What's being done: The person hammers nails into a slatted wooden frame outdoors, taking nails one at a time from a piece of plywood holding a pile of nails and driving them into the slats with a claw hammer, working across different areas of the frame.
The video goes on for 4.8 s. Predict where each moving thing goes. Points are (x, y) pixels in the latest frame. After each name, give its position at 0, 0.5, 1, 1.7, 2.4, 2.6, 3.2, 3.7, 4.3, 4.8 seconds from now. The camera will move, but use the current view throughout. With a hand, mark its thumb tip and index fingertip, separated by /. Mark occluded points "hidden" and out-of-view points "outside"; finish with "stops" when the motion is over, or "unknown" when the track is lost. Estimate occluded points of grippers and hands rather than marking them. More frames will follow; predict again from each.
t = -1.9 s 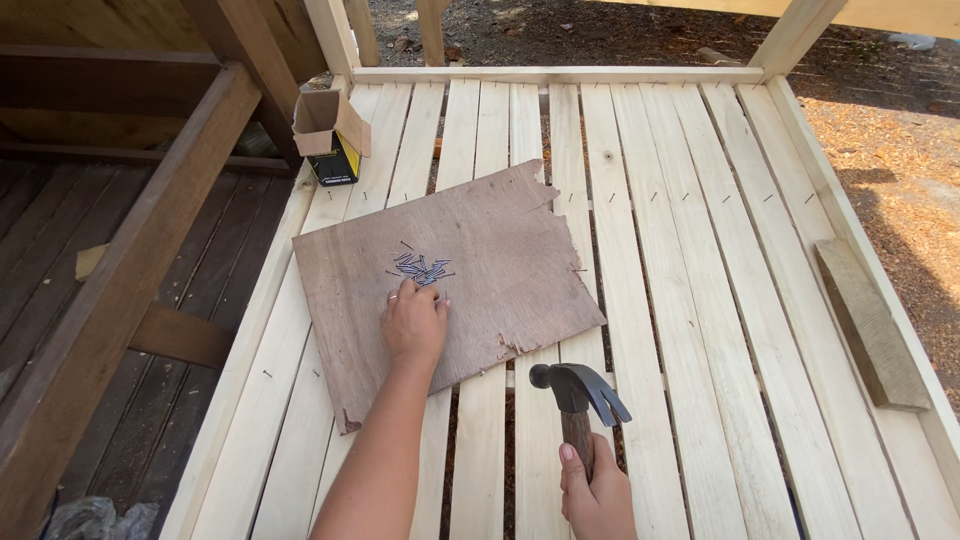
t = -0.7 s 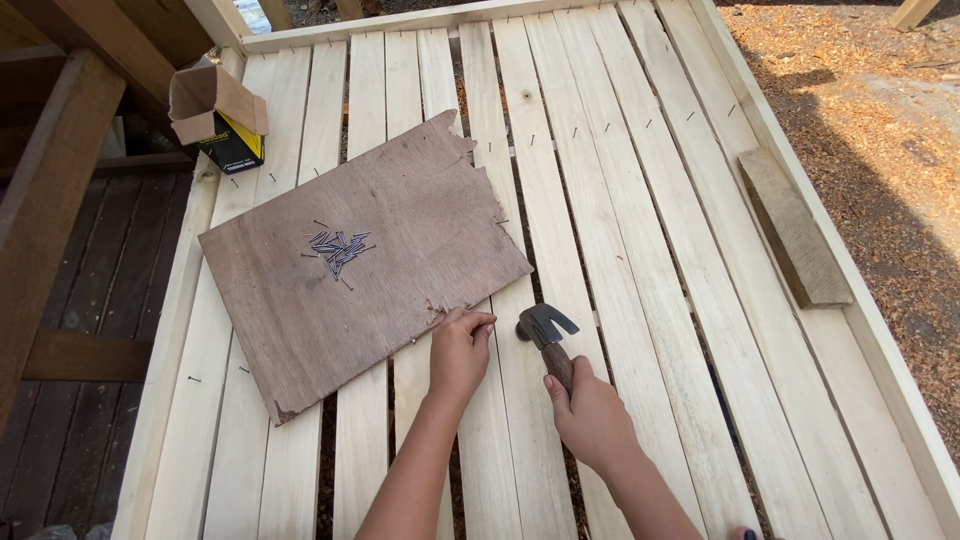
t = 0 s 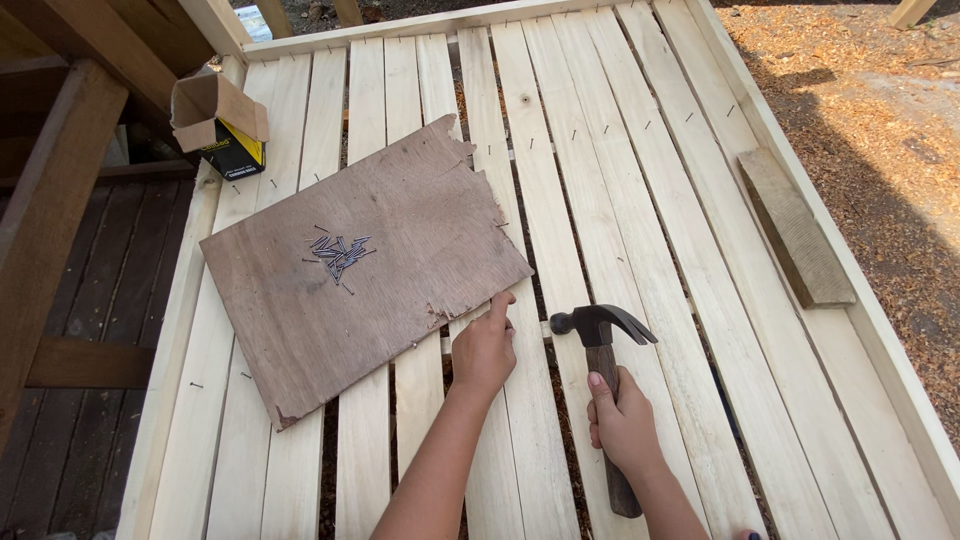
claw hammer: (600, 357) (591, 358) (592, 359) (576, 357) (607, 360) (605, 351) (596, 353) (597, 341) (589, 350) (574, 362)
steel nail: (510, 330) (514, 324) (510, 329) (520, 336) (532, 345) (527, 335) stops
left hand: (507, 333)/(508, 302) (508, 332)/(509, 294) (505, 331)/(498, 301) (517, 339)/(506, 318) (528, 352)/(509, 346) (556, 407)/(526, 369) (558, 402)/(525, 363) (564, 405)/(530, 366) (559, 403)/(529, 365) (551, 402)/(521, 362)
right hand: (591, 372)/(591, 389) (580, 372)/(584, 392) (580, 375)/(584, 392) (566, 381)/(583, 383) (599, 378)/(612, 385) (594, 368)/(608, 373) (592, 377)/(605, 379) (592, 377)/(606, 362) (579, 384)/(593, 370) (572, 388)/(588, 388)

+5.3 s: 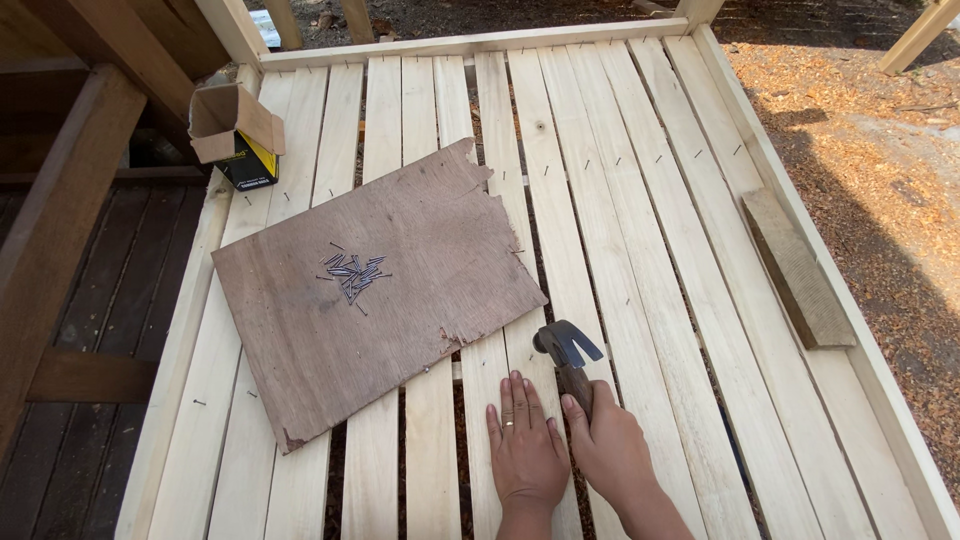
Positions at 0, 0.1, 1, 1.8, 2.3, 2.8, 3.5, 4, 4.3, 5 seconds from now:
claw hammer: (571, 376) (582, 381) (563, 380) (556, 386) (497, 396) (493, 396) (625, 365) (617, 374) stops
steel nail: hidden hidden hidden hidden hidden (356, 299) (565, 357) stops
left hand: (549, 420)/(523, 382) (551, 421)/(523, 382) (548, 420)/(520, 381) (527, 418)/(520, 377) (353, 322)/(352, 313) (366, 315)/(364, 313) (561, 356)/(559, 356) stops
right hand: (570, 401)/(587, 407) (574, 399)/(588, 397) (556, 399)/(575, 400) (548, 403)/(558, 406) (492, 415)/(505, 421) (486, 415)/(501, 419) (620, 379)/(628, 389) (613, 391)/(623, 399) stops

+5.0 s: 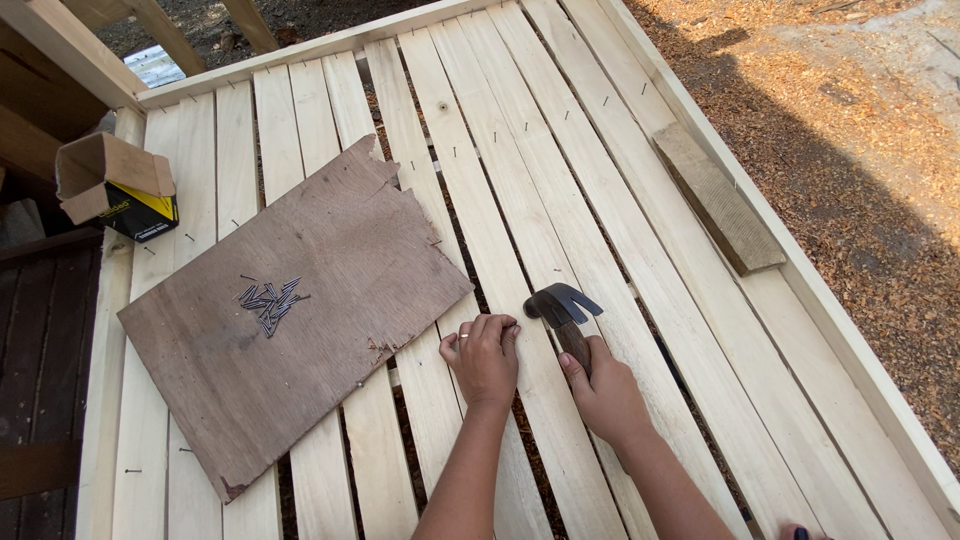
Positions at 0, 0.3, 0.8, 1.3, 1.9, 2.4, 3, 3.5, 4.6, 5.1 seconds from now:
left hand: (515, 327)/(511, 328) (516, 331)/(512, 331) (514, 331)/(512, 335) (517, 336)/(514, 342) (522, 334)/(517, 339) (523, 334)/(516, 333) (525, 372)/(479, 343) stops
right hand: (564, 355)/(580, 358) (562, 356)/(577, 360) (560, 358)/(576, 363) (566, 385)/(587, 363) (569, 389)/(595, 386) (579, 378)/(605, 379) (582, 390)/(604, 379) (570, 391)/(590, 388) (566, 391)/(583, 388) (563, 389)/(580, 386)

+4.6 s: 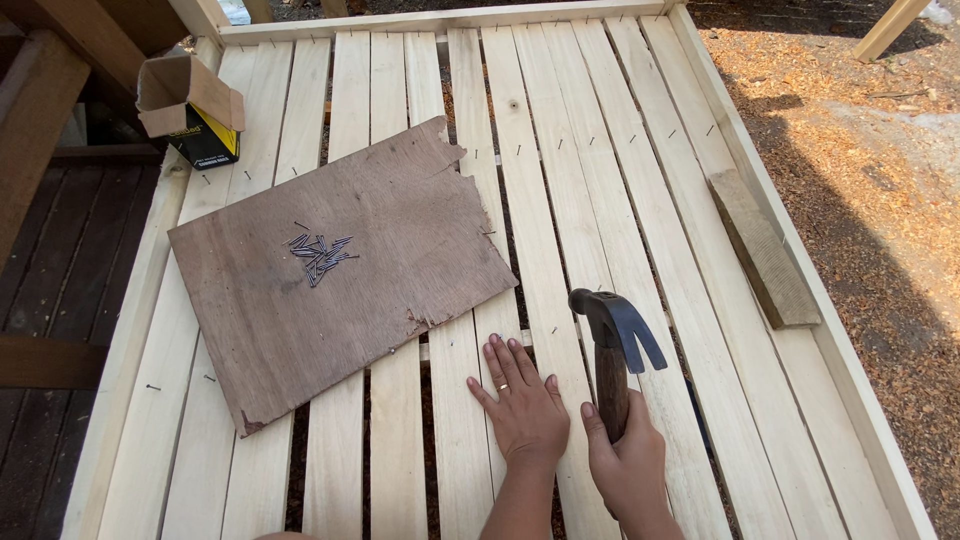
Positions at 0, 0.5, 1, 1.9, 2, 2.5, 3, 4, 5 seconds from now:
claw hammer: (609, 357) (612, 360) (585, 365) (596, 362) (587, 361) (503, 332) (488, 350) (637, 369) (647, 378)
steel nail: hidden hidden hidden hidden hidden hidden hidden (566, 337) (595, 340)
left hand: (548, 376)/(508, 342) (547, 376)/(507, 341) (547, 376)/(507, 342) (550, 378)/(510, 343) (551, 378)/(512, 344) (400, 311)/(395, 300) (336, 285)/(329, 280) (558, 340)/(554, 340) (575, 337)/(574, 341)
right hand: (587, 408)/(602, 408) (585, 406)/(600, 407) (575, 412)/(594, 412) (578, 410)/(597, 416) (576, 413)/(592, 417) (484, 378)/(489, 391) (471, 396)/(477, 407) (612, 407)/(613, 418) (625, 415)/(628, 423)

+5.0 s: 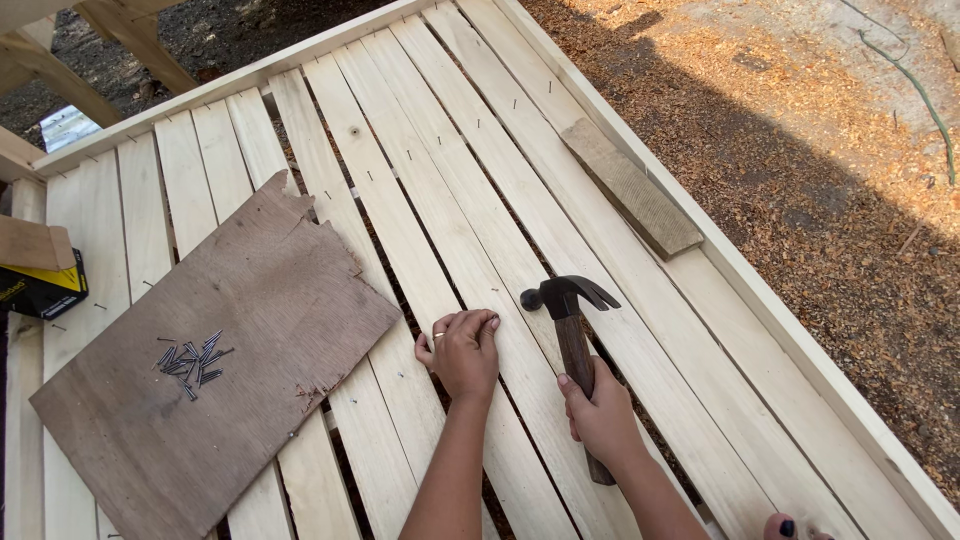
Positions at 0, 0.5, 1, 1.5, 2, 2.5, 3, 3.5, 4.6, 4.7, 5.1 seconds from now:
claw hammer: (570, 332) (552, 341) (560, 333) (573, 346) (580, 309) (577, 299) (550, 320) (554, 316) (477, 329) (523, 313) (577, 298)
steel nail: hidden hidden hidden hidden hidden (199, 381) (199, 381) (199, 381) (289, 355) (325, 338) (470, 303)
left hand: (494, 318)/(495, 322) (504, 322)/(503, 325) (503, 329)/(481, 305) (534, 374)/(518, 352) (536, 370)/(520, 347) (533, 370)/(517, 346) (532, 375)/(518, 346) (522, 372)/(514, 350) (330, 338)/(323, 346) (367, 323)/(360, 331) (478, 300)/(480, 290)
right hand: (560, 376)/(568, 382) (552, 392)/(570, 384) (556, 379)/(575, 377) (573, 406)/(592, 387) (561, 378)/(582, 357) (555, 365)/(574, 347) (550, 374)/(569, 367) (552, 377)/(567, 372) (474, 392)/(485, 394) (517, 374)/(528, 379) (575, 350)/(583, 350)

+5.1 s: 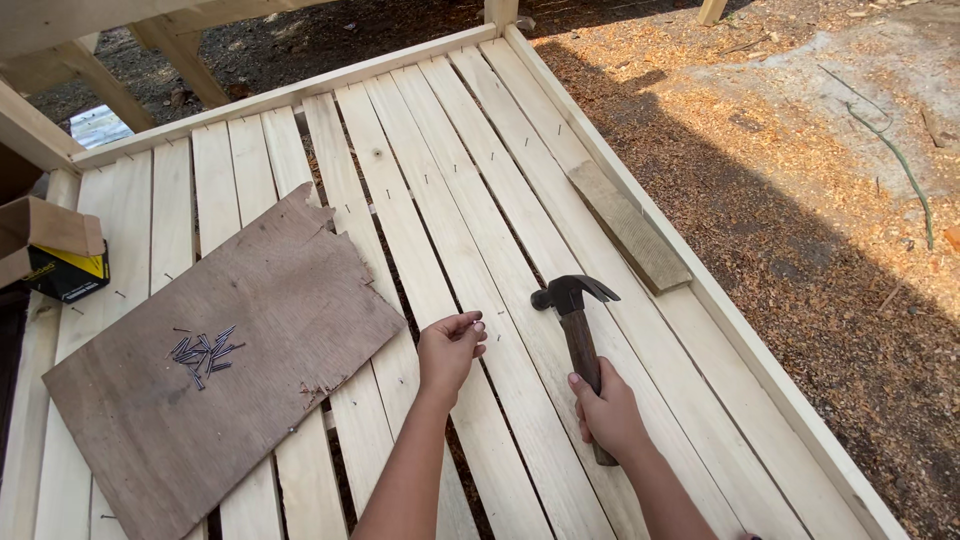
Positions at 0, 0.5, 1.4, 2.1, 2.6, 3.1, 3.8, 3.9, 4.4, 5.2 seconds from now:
claw hammer: (576, 327) (583, 328) (590, 336) (585, 334) (579, 341) (573, 362) (622, 347) (621, 347) (638, 361) (619, 373)
steel nail: (477, 321) (507, 335) (531, 325) (536, 328) stops
left hand: (482, 322)/(484, 312) (501, 334)/(505, 331) (525, 326)/(520, 331) (528, 328)/(525, 330) (537, 332)/(533, 334) (538, 332)/(532, 335) (556, 408)/(550, 385) (557, 408)/(552, 383) (575, 414)/(558, 381) (555, 406)/(552, 376)
right hand: (571, 377)/(578, 378) (572, 374)/(579, 380) (578, 383)/(581, 387) (575, 381)/(579, 390) (573, 394)/(583, 394) (573, 417)/(592, 407) (604, 394)/(613, 405) (604, 394)/(613, 403) (623, 414)/(634, 426) (607, 425)/(616, 426)

